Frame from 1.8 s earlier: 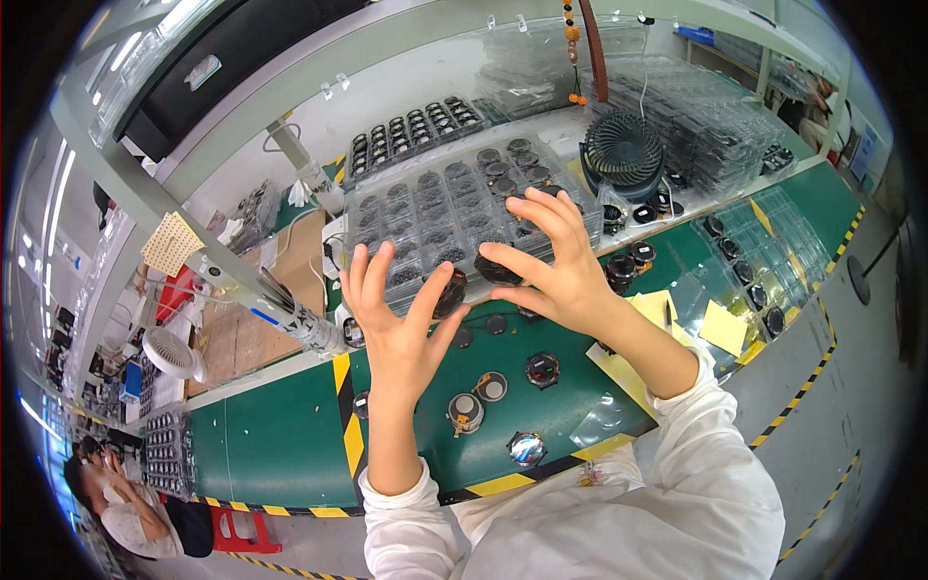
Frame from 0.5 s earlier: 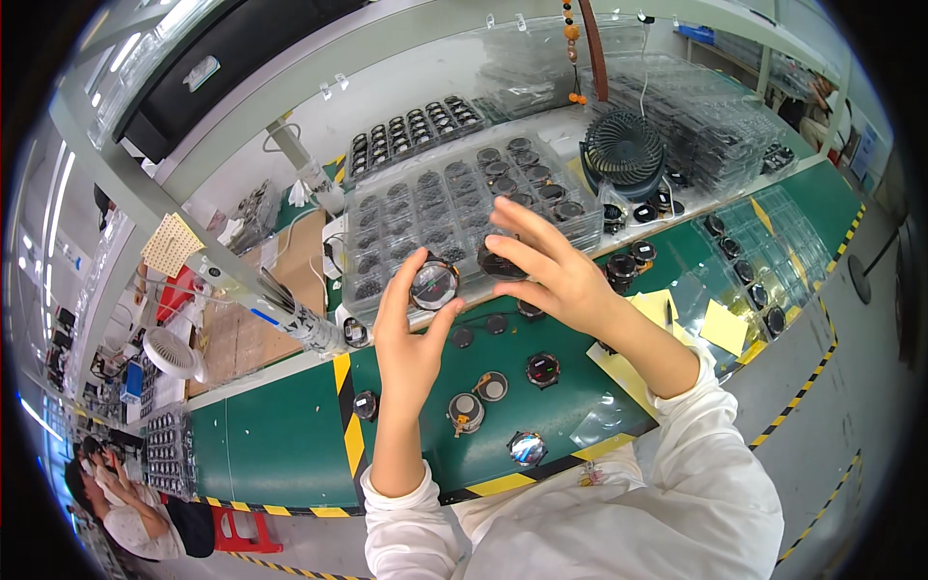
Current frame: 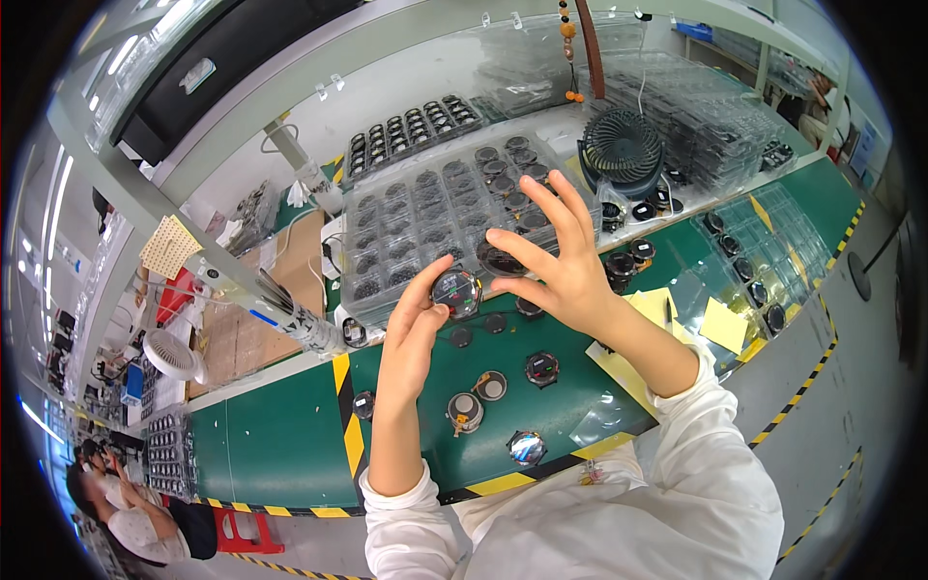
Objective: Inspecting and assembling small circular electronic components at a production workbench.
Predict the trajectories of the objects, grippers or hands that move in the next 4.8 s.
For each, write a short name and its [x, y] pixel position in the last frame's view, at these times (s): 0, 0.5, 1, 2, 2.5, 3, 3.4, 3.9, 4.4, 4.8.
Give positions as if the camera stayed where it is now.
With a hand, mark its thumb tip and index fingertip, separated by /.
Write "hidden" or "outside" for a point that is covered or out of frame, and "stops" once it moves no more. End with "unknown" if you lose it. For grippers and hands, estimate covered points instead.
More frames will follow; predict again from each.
round black smartwatch body: [455, 294] [457, 297] [456, 300] [532, 366] [529, 440] stops
round black smartwatch body: [502, 257] [502, 258] [501, 260] [527, 247] [532, 258] [497, 305] [492, 300] [444, 317] [424, 322] [433, 329]
left hand: [444, 307]/[447, 262] [443, 313]/[451, 262] [446, 311]/[453, 263] [538, 389]/[528, 342] [541, 459]/[525, 421] [520, 345]/[466, 285] [508, 316]/[468, 268] [387, 335]/[438, 245] [350, 315]/[436, 261] [354, 335]/[434, 265]

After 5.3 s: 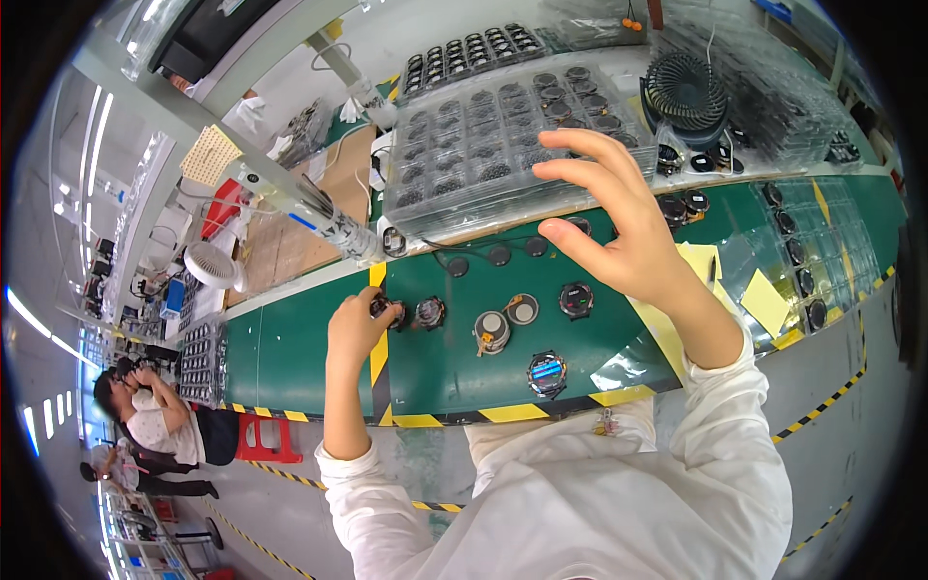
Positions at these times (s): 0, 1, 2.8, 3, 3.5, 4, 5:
round black smartwatch body: [547, 373] [547, 373] [531, 237] [546, 201] [544, 186] [550, 180] [547, 174]
round black smartwatch body: hidden hidden [490, 208] [485, 210] [510, 235] [487, 204] [492, 193]
left hand: [400, 307]/[378, 291] [549, 394]/[537, 335] [511, 239]/[487, 173] [513, 244]/[484, 178] [534, 268]/[505, 192] [470, 200]/[488, 174] [509, 215]/[491, 168]
right hand: [556, 227]/[545, 174] [551, 314]/[533, 275] [528, 268]/[522, 196] [538, 243]/[541, 165] [545, 228]/[535, 158] [566, 164]/[539, 157] [540, 206]/[537, 150]

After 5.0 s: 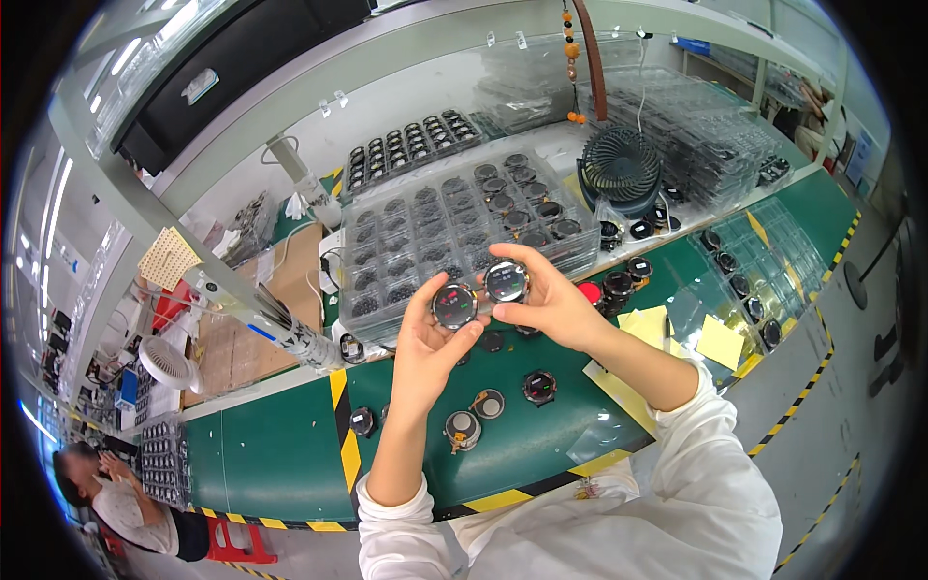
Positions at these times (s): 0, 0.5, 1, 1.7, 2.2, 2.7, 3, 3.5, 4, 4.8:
left hand: [470, 321]/[448, 275] [426, 304]/[462, 293] [464, 312]/[454, 278] [444, 310]/[454, 288] [439, 310]/[457, 288] [441, 308]/[457, 288] [436, 307]/[455, 288] [440, 309]/[458, 288] [446, 308]/[457, 286] [430, 306]/[452, 289]
right hand: [499, 309]/[490, 253] [509, 276]/[484, 270] [503, 291]/[486, 259] [513, 285]/[484, 272] [515, 283]/[486, 272] [517, 275]/[488, 273] stops

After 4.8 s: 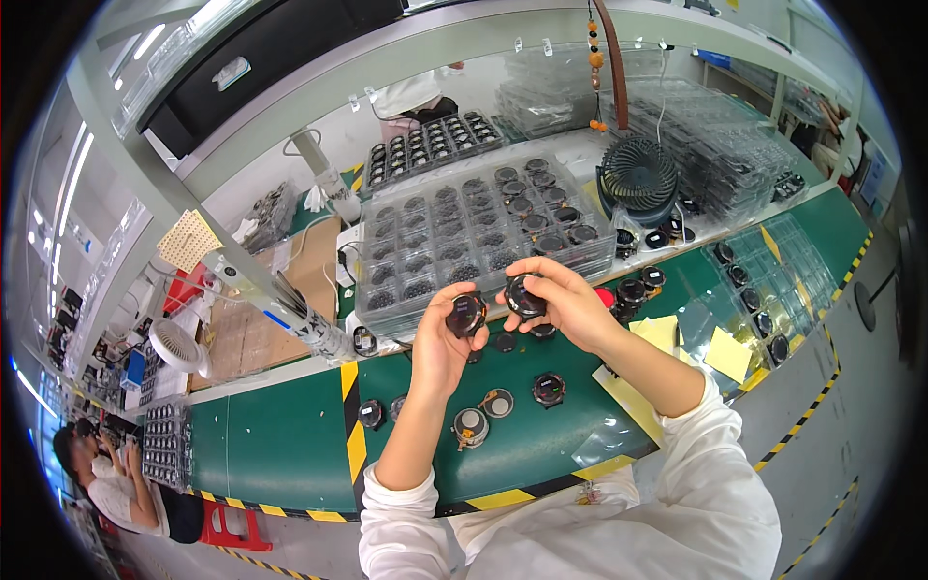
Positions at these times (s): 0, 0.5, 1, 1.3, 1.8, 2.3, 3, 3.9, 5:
round black smartwatch body: [526, 296] [523, 296] [524, 297] [523, 287] [525, 307] [613, 462] [525, 302] [523, 311] [520, 298]
round black smartwatch body: [465, 315] [465, 313] [468, 313] [466, 303] [493, 525] [476, 411] [463, 319] stops
left hand: [446, 303]/[469, 287] [460, 310]/[470, 286] [451, 308]/[470, 285] [467, 305]/[462, 275] [478, 517]/[469, 502] [398, 463]/[417, 463] [453, 320]/[459, 288] [451, 309]/[473, 295] [492, 320]/[472, 298]
right hand: [530, 275]/[508, 273] [535, 288]/[506, 272] [534, 285]/[507, 272] [523, 288]/[511, 262] [525, 319]/[512, 295] [601, 469]/[613, 468] [536, 291]/[506, 277] [538, 280]/[504, 287] [541, 276]/[508, 269]

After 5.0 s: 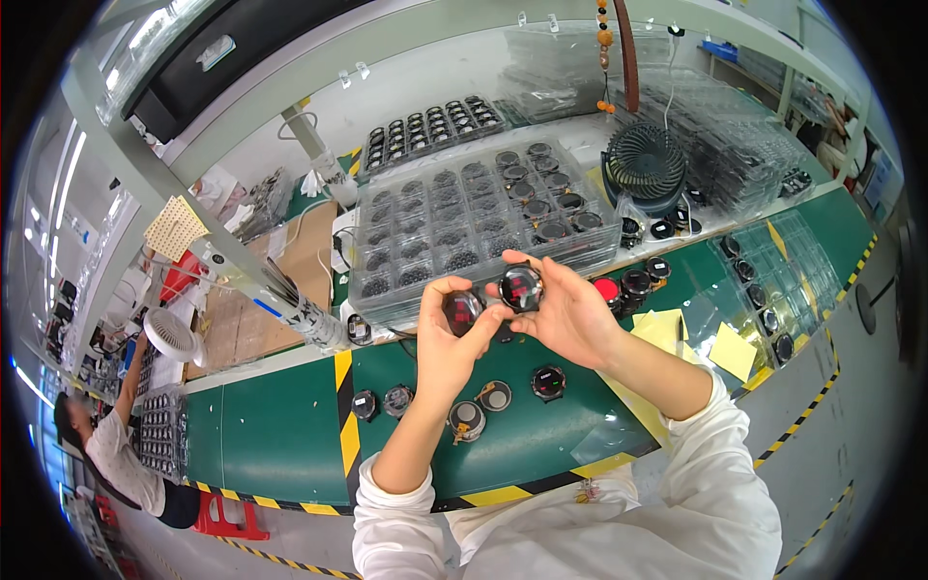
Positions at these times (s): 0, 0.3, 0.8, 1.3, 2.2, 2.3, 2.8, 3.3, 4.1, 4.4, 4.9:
round black smartwatch body: [521, 287] [512, 280] [509, 279] [520, 291] [515, 315] [515, 317] [516, 315] [514, 311] [509, 306] [525, 293] [527, 292]
round black smartwatch body: [463, 312] [456, 302] [457, 300] [459, 302] [481, 329] [480, 330] [481, 327] [494, 331] [478, 327] [470, 319] [451, 326]
left hand: [490, 310]/[470, 287] [479, 306]/[459, 272] [480, 307]/[456, 271] [468, 300]/[456, 271] [523, 345]/[485, 298] [523, 348]/[485, 299] [526, 349]/[489, 296] [529, 342]/[496, 298] [524, 336]/[480, 293] [512, 327]/[472, 288] [433, 309]/[455, 282]
right hand: [543, 264]/[508, 257] [532, 278]/[506, 252] [531, 278]/[501, 254] [536, 269]/[502, 274] [531, 285]/[509, 272] [529, 289]/[507, 275] [535, 286]/[513, 276] [526, 319]/[507, 292] [540, 274]/[507, 272] [541, 266]/[501, 280] [546, 279]/[505, 271]

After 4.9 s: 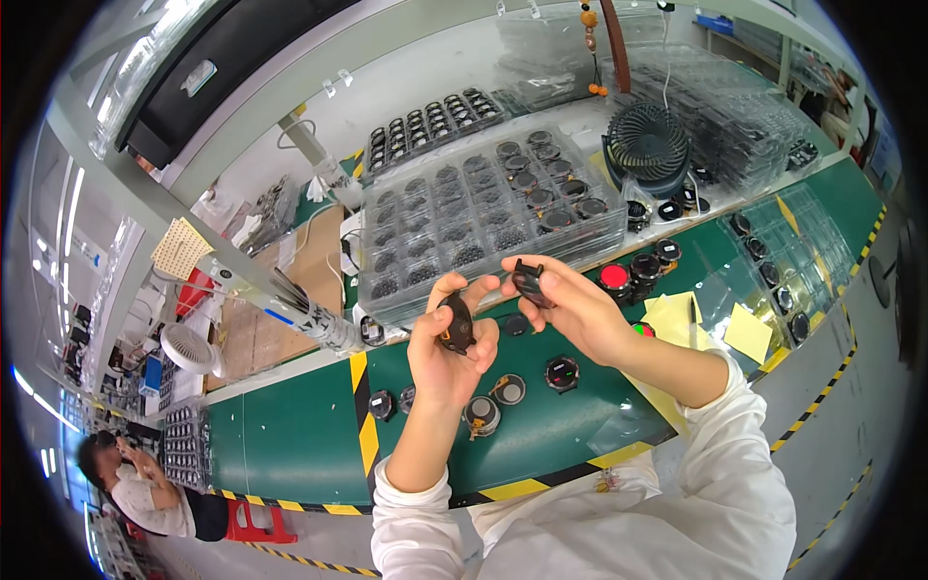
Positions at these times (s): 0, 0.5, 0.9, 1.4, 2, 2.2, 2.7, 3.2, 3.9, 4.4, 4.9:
round black smartwatch body: [531, 284] [546, 337] [553, 344] [555, 347] [543, 305] [542, 306] [541, 305] [538, 299] [538, 280] [534, 280] [529, 279]
round black smartwatch body: [455, 323] [450, 365] [457, 373] [463, 378] [447, 338] [456, 331] [457, 330] [454, 314] [467, 300] [466, 300] [456, 315]
left hand: [436, 308]/[457, 279] [397, 352]/[465, 298] [400, 365]/[472, 306] [408, 385]/[478, 302] [481, 337]/[456, 288] [482, 325]/[463, 282] [481, 324]/[463, 281] [481, 311]/[463, 277] [451, 302]/[466, 262] [451, 297]/[464, 262] [457, 297]/[459, 283]
right hand: [548, 271]/[508, 265] [526, 370]/[534, 277] [528, 373]/[550, 279] [533, 374]/[558, 286] [563, 271]/[507, 254] [558, 269]/[506, 258] [559, 269]/[508, 259] [556, 258]/[507, 259] [552, 251]/[513, 250] stops

